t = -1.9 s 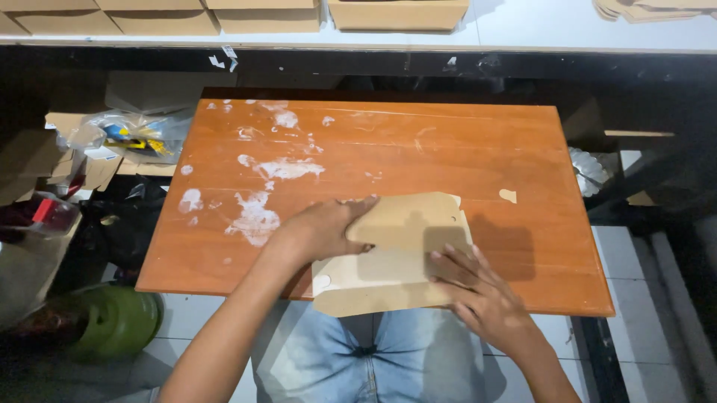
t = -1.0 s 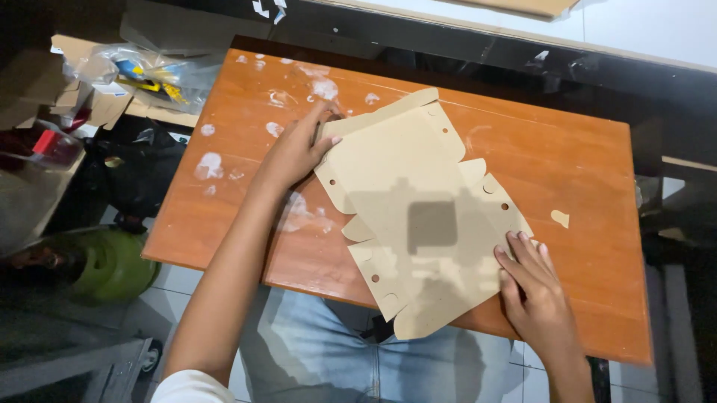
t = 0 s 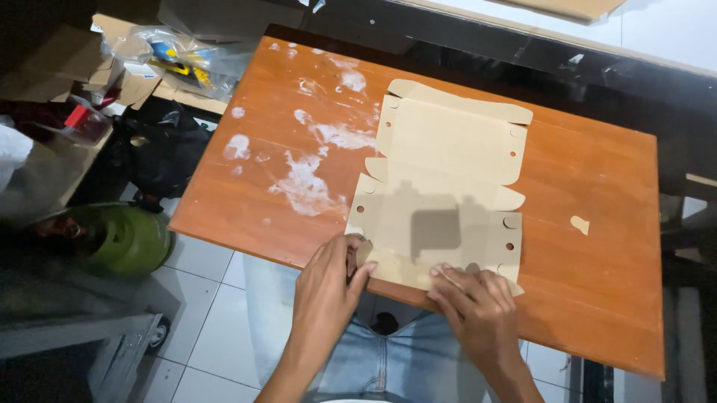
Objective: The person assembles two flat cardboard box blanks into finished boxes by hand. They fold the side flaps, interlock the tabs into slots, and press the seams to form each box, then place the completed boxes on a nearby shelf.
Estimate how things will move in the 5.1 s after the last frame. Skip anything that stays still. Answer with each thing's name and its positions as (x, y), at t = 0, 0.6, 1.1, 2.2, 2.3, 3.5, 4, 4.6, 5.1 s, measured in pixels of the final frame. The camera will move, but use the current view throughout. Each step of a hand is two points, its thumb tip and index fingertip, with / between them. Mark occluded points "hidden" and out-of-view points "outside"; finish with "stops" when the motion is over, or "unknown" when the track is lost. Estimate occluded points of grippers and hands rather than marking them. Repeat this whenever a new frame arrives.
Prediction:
left hand: (371, 264)/(360, 249) (370, 280)/(380, 272) (374, 264)/(340, 217) (380, 237)/(384, 214) (385, 239)/(386, 216) (363, 210)/(369, 203) (396, 203)/(391, 173) (388, 184)/(392, 184) (388, 130)/(380, 126)
right hand: (432, 292)/(434, 275) (397, 319)/(372, 284) (404, 312)/(371, 282) (400, 216)/(382, 203) (392, 202)/(384, 194) (412, 200)/(394, 190) (414, 191)/(400, 180) (394, 206)/(392, 180) (391, 202)/(383, 174)

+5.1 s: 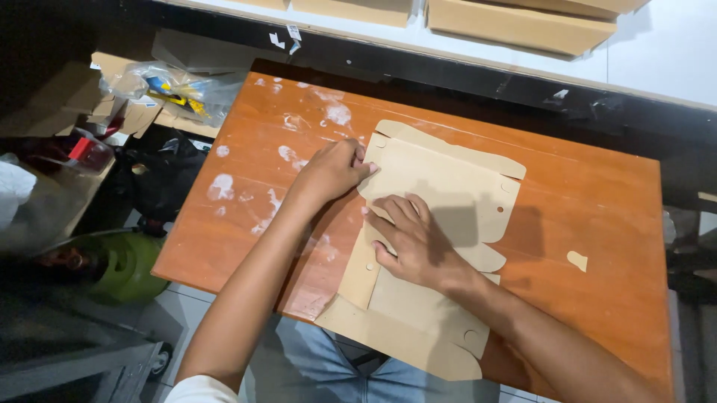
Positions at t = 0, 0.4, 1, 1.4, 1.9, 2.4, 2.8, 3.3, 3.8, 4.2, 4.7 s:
brown die-cut cardboard box blank: (428, 237) (435, 245) (436, 250) (436, 253) (437, 259) (431, 265) (431, 266) (428, 277) (427, 267) (443, 260) (447, 261)
left hand: (368, 171)/(361, 165) (388, 181)/(395, 163) (401, 192)/(407, 163) (405, 193)/(411, 161) (393, 170)/(390, 145) (386, 168)/(385, 155) (393, 168)/(402, 167) (391, 170)/(392, 141) (375, 153)/(371, 140) (381, 168)/(385, 140) (378, 179)/(380, 161)
right hand: (374, 245)/(365, 215) (402, 211)/(386, 194) (408, 193)/(404, 166) (417, 188)/(411, 172) (409, 200)/(395, 184) (401, 212)/(387, 191) (399, 212)/(387, 195) (390, 225)/(376, 208) (453, 168)/(473, 144) (477, 165)/(491, 158) (477, 164)/(476, 152)

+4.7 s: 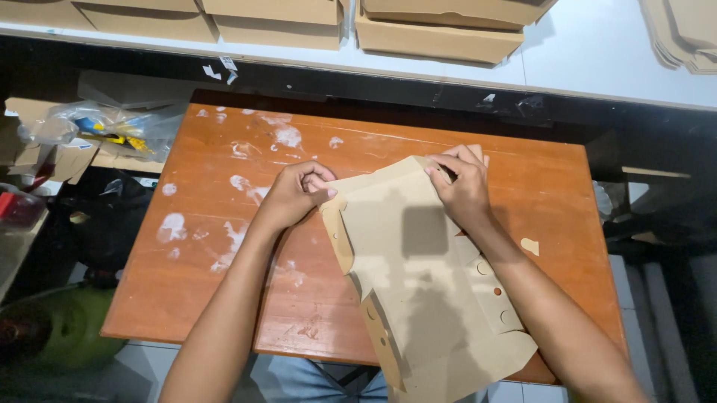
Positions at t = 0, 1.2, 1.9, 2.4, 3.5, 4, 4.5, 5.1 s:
brown die-cut cardboard box blank: (414, 269) (406, 263) (393, 271) (392, 274) (387, 272) (390, 274) (376, 279) (387, 279)
left hand: (336, 197)/(335, 179) (339, 181)/(333, 172) (360, 192)/(375, 176) (365, 187)/(367, 185) (387, 208)/(395, 188) (394, 215)/(389, 185) (404, 249)/(416, 242) (414, 264)/(427, 252)
right hand: (428, 171)/(425, 160) (420, 197)/(432, 151) (396, 204)/(387, 190) (392, 211)/(383, 194) (414, 241)/(405, 232) (431, 262)/(448, 217) (398, 288)/(407, 252) (454, 292)/(491, 251)

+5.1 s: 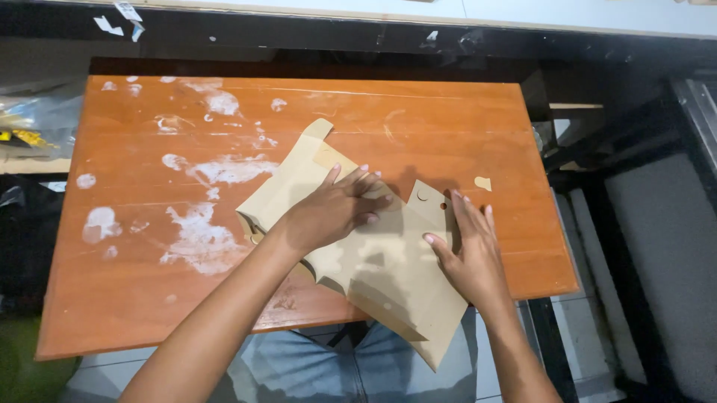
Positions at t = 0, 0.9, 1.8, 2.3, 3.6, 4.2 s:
brown die-cut cardboard box blank: (356, 237) (341, 239) (339, 238) (325, 242) (341, 266) (314, 252)
left hand: (380, 218)/(391, 204) (378, 244)/(392, 226) (378, 234)/(384, 233) (400, 279)/(391, 230) (275, 361)/(274, 374) (301, 352)/(286, 343)
right hand: (423, 236)/(451, 192) (397, 277)/(396, 237) (448, 275)/(448, 260) (436, 298)/(434, 286) outside (334, 362)/(309, 329)

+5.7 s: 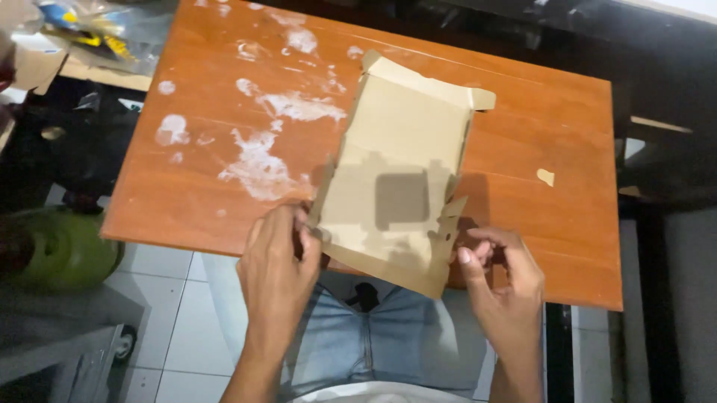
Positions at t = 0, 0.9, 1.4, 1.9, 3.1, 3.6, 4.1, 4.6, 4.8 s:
brown die-cut cardboard box blank: (397, 174) (413, 161) (420, 162) (426, 167) (410, 159) (443, 215) (447, 252) (461, 241) (464, 247)
left hand: (303, 236)/(303, 225) (444, 262)/(428, 276) (437, 260)/(418, 280) (450, 267)/(446, 274) (344, 220)/(343, 201) (359, 219)/(353, 238) (361, 234)/(372, 241) (370, 249)/(363, 269) (392, 256)/(377, 259)
right hand: (465, 249)/(469, 237) (448, 263)/(465, 244) (443, 267)/(463, 251) (433, 277)/(449, 254) (349, 150)/(343, 152) (383, 224)/(388, 213) (387, 239)/(409, 208) (409, 233)/(438, 200) (404, 235)/(431, 203)

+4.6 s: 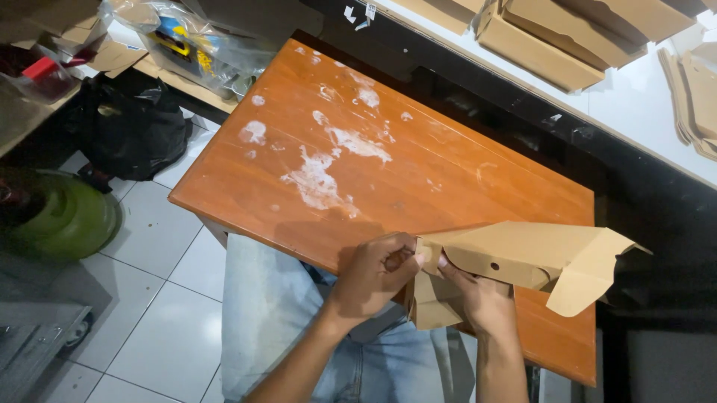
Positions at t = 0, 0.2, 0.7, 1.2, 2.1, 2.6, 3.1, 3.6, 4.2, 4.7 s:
brown die-cut cardboard box blank: (487, 269) (486, 276) (457, 246) (430, 222) (405, 251) (401, 254) (407, 251) (431, 233) (472, 266) (455, 269)
left hand: (423, 252)/(407, 272) (433, 266)/(417, 268) (386, 247)/(376, 255) (380, 230)/(353, 258) (445, 271)/(458, 253) (427, 275)/(436, 269) (432, 267)/(428, 285) (479, 275)/(477, 283) (405, 201)/(415, 188) (413, 220)/(420, 217)
right hand: (440, 257)/(462, 241) (433, 260)/(455, 243) (408, 271)/(401, 252) (461, 256)/(468, 251) (470, 268)/(476, 261) (469, 270)/(476, 261) (466, 278)/(477, 268) (460, 264)/(475, 249) (426, 247)/(444, 177) (435, 223)/(471, 228)

